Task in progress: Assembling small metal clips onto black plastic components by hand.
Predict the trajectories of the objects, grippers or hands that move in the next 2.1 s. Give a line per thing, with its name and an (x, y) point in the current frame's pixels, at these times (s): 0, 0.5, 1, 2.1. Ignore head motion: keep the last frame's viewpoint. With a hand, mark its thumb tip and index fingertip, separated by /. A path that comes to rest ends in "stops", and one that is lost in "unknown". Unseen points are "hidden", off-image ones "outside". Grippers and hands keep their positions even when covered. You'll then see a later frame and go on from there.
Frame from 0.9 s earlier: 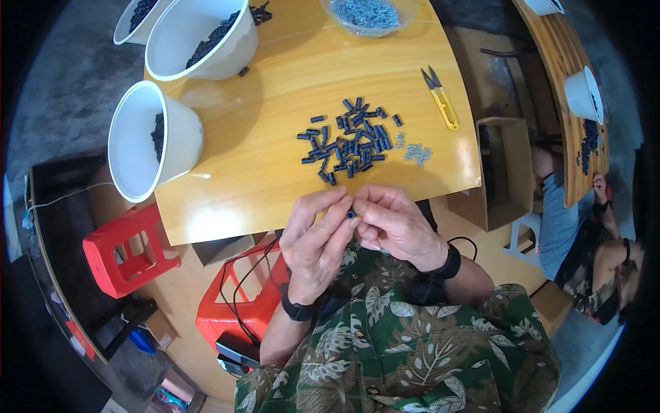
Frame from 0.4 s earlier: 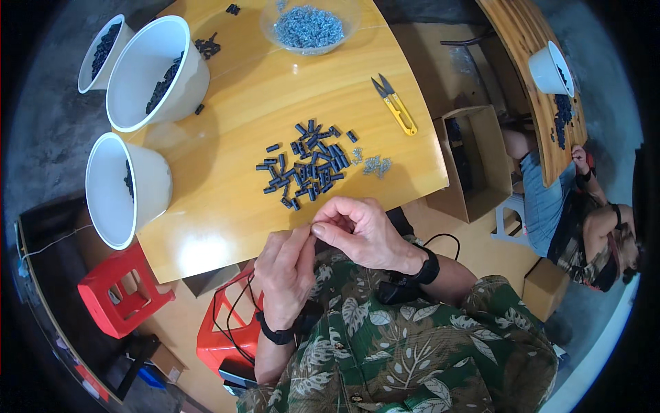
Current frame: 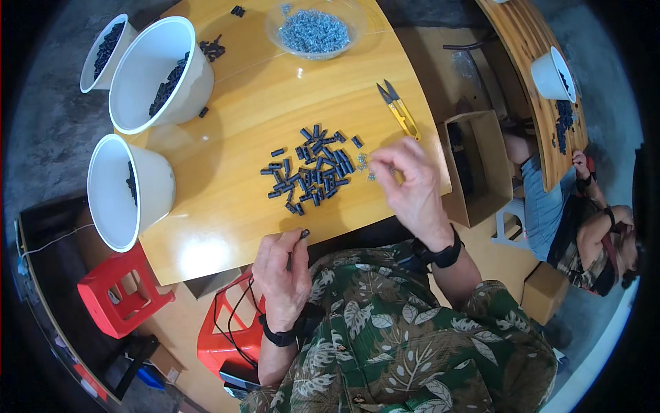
black plastic tube component: (304, 233) (302, 236) (308, 239) (318, 251)
left hand: (300, 240)/(296, 232) (297, 242)/(295, 233) (304, 244)/(300, 236) (314, 261)/(310, 244)
right hand: (374, 166)/(375, 163) (369, 159)/(371, 159) (364, 181)/(365, 176) (331, 249)/(322, 247)

